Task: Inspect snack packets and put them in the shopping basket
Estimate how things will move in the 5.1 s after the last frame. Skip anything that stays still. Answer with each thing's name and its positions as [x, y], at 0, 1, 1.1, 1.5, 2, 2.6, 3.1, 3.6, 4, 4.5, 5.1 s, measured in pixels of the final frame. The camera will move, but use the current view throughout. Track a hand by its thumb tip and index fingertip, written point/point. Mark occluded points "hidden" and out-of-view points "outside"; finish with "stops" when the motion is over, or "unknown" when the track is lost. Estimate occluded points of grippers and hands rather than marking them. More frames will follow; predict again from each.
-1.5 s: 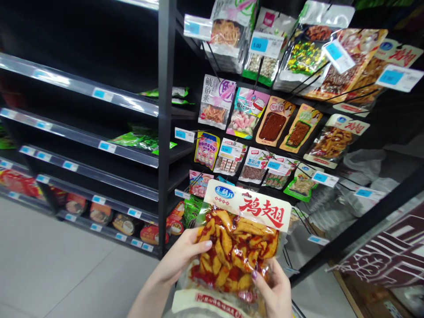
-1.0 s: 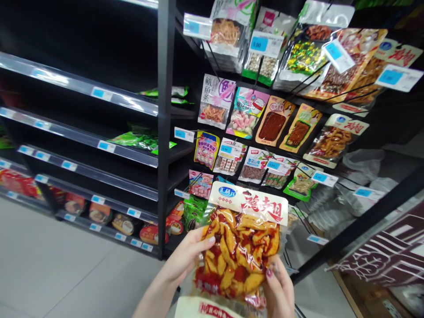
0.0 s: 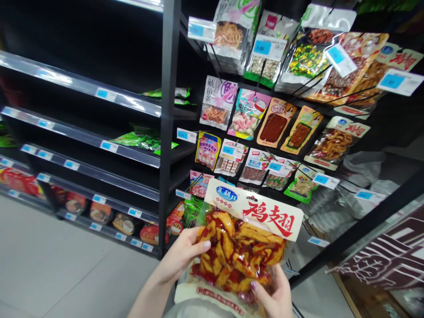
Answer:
clear chicken wing snack packet with cream header: [238, 253] [238, 252] [238, 252] [238, 252] [252, 244] [237, 224] [230, 236] [235, 239] [234, 242] [239, 249] [238, 250]
left hand: [214, 242]/[222, 229] [218, 239]/[225, 227] [219, 238]/[225, 227] [220, 238]/[226, 226] [220, 233]/[213, 212] [236, 266]/[233, 228] [213, 232]/[214, 221] [206, 238]/[209, 230] [205, 239]/[207, 230] [207, 244]/[210, 234] [208, 244]/[210, 235]
right hand: [254, 277]/[259, 257] [254, 271]/[258, 258] [255, 270]/[258, 260] [256, 271]/[258, 257] [258, 267]/[268, 265] [229, 268]/[233, 248] [259, 267]/[264, 253] [266, 271]/[266, 265] [266, 272]/[265, 269] [270, 272]/[267, 272] [273, 271]/[272, 269]

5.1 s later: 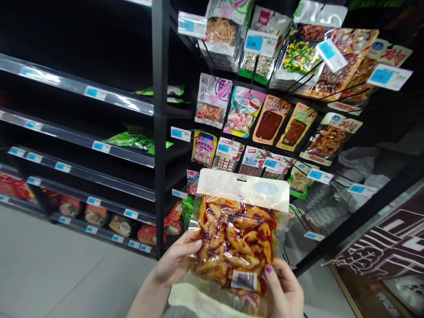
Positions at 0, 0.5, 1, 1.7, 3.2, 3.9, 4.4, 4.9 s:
clear chicken wing snack packet with cream header: [234, 246] [236, 244] [236, 243] [233, 250] [238, 220] [222, 229] [284, 273] outside
left hand: [203, 241]/[205, 233] [210, 243]/[214, 231] [213, 243]/[219, 233] [220, 237]/[224, 227] [242, 283]/[235, 229] [202, 230]/[207, 212] [255, 271]/[259, 260] [248, 257]/[249, 256]
right hand: [268, 265]/[267, 264] [265, 259]/[265, 257] [264, 258]/[263, 255] [264, 255]/[264, 257] unknown

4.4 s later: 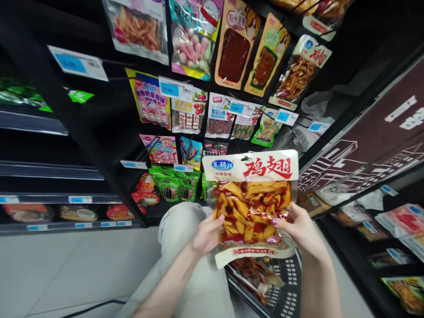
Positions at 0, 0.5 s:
clear chicken wing snack packet with cream header: [253, 209] [262, 241]
left hand: [227, 216]/[232, 205] [223, 205]/[224, 203]
right hand: [273, 220]/[271, 202] [276, 238]/[272, 234]

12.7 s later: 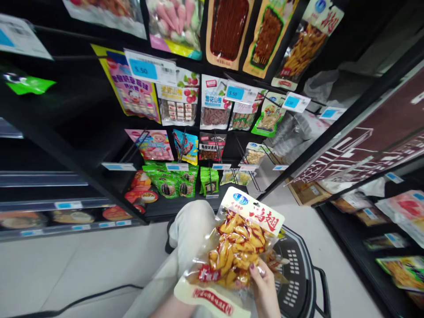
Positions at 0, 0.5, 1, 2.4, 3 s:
second chicken wing snack packet with cream header: [233, 253] [234, 253] [253, 253] stops
right hand: [252, 263]/[248, 253] [252, 263]/[248, 252] [276, 261]/[272, 251] [268, 280]/[265, 269] [266, 280]/[266, 284]

